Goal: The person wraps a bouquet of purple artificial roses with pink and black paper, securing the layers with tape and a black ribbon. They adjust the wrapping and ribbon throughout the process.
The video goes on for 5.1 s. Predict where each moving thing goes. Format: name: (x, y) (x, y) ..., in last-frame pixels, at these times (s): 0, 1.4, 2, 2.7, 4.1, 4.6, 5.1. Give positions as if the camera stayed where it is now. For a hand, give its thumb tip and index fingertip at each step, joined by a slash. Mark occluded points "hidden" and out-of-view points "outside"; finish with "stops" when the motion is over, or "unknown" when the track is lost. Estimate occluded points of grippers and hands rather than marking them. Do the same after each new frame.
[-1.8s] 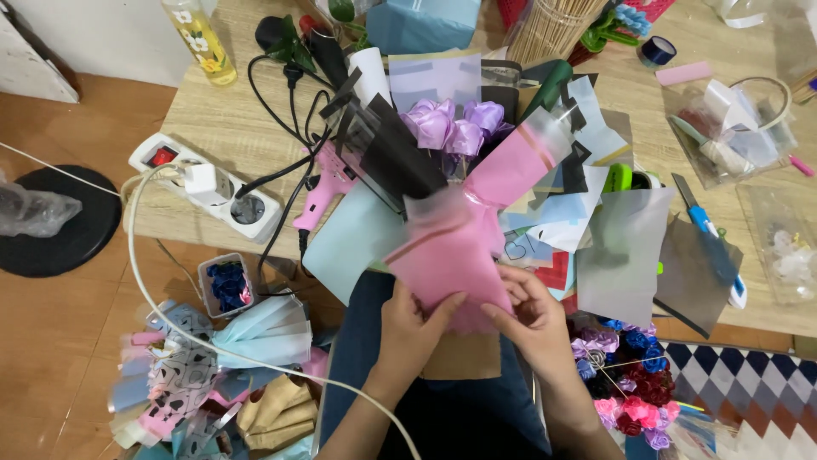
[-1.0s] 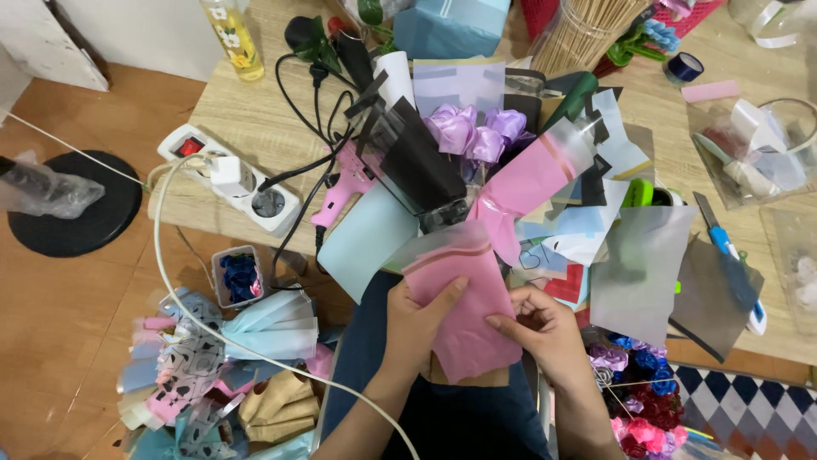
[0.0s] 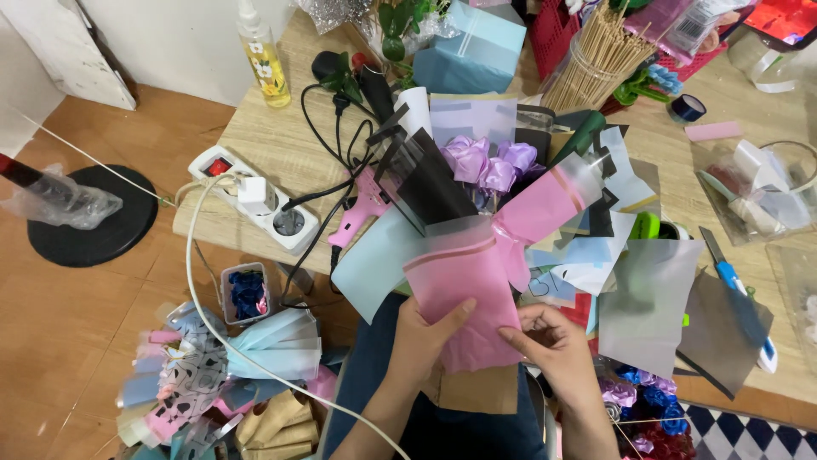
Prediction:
pink wrapping paper sheet with translucent edge: (463, 295) (476, 292) (461, 287) (427, 257) (441, 253) (430, 260) (438, 295)
left hand: (471, 302)/(465, 293) (479, 327)/(471, 311) (470, 324)/(459, 308) (458, 301)/(441, 280) (481, 286)/(447, 250) (484, 280)/(462, 253) (486, 281)/(475, 269)
right hand: (502, 332)/(505, 323) (495, 282)/(497, 274) (481, 257)/(474, 244) (455, 279)/(462, 243) (496, 277)/(497, 275) (491, 273)/(491, 267) (490, 276)/(489, 267)

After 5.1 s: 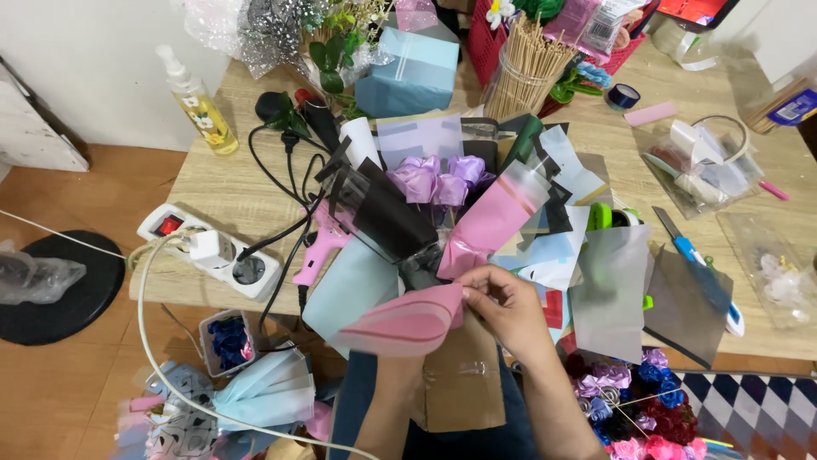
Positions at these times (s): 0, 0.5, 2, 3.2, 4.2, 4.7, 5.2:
pink wrapping paper sheet with translucent edge: (407, 321) (409, 319) (406, 272) (418, 245) (408, 248) (409, 263) (420, 268)
left hand: (450, 300)/(440, 288) (447, 301)/(431, 290) (443, 299)/(430, 285) (410, 271)/(401, 248) (431, 287)/(408, 257) (442, 294)/(435, 283) (438, 296)/(422, 261)
right hand: (457, 292)/(454, 283) (456, 294)/(453, 294) (455, 293)/(455, 300) (460, 259)/(456, 260) (460, 265)/(458, 276) (468, 282)/(470, 279) (466, 281)/(471, 281)

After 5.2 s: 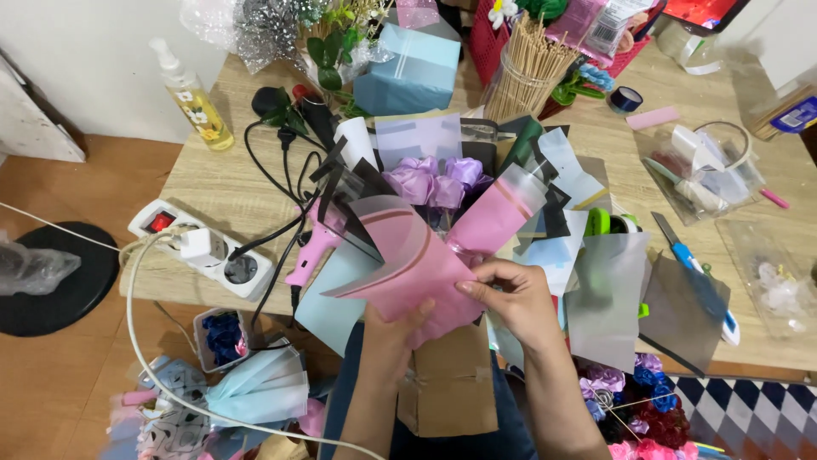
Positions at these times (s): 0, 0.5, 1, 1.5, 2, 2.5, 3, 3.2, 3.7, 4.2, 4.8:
pink wrapping paper sheet with translucent edge: (414, 272) (392, 271) (409, 326) (421, 354) (423, 346) (421, 275) (414, 300) (415, 292) (433, 291) (426, 267) (417, 278)
left hand: (431, 301)/(416, 265) (433, 290)/(404, 266) (426, 320)/(429, 279) (437, 324)/(426, 284) (445, 325)/(435, 286) (446, 300)/(421, 271) (432, 295)/(417, 273) (439, 301)/(427, 279) (441, 309)/(428, 278) (430, 304)/(419, 288) (416, 316)/(407, 286)
right hand: (460, 286)/(465, 286) (457, 287)/(450, 288) (445, 279)/(444, 272) (441, 293)/(436, 291) (453, 290)/(443, 288) (461, 275)/(464, 288) (457, 282)/(456, 290) (464, 277)/(465, 284) (478, 275)/(483, 286) (471, 271)/(471, 278) (460, 274)/(458, 273)

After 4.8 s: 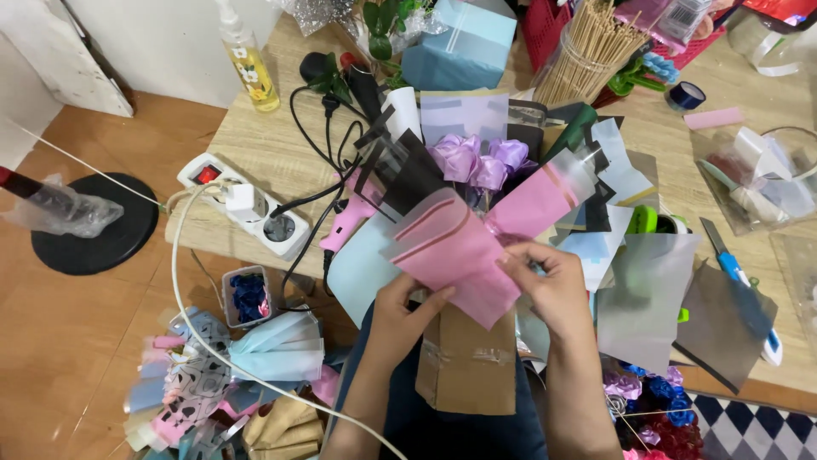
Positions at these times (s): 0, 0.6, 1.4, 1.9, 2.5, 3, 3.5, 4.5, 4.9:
pink wrapping paper sheet with translucent edge: (452, 257) (444, 214) (441, 216) (442, 220) (414, 259) (409, 268) (414, 273) (423, 266) (418, 263)
left hand: (447, 294)/(441, 263) (436, 248)/(442, 236) (429, 249)/(430, 243) (462, 258)/(426, 233) (460, 274)/(436, 251) (461, 275)/(434, 258) (463, 279)/(436, 254) (458, 286)/(439, 252) (472, 289)/(446, 251)
right hand: (496, 256)/(495, 256) (481, 231)/(483, 231) (478, 224)/(483, 225) (481, 227)/(484, 225) (477, 267)/(478, 266) (473, 270)/(489, 243) (470, 273)/(472, 269) (471, 265)/(472, 263) (467, 272)/(472, 268)

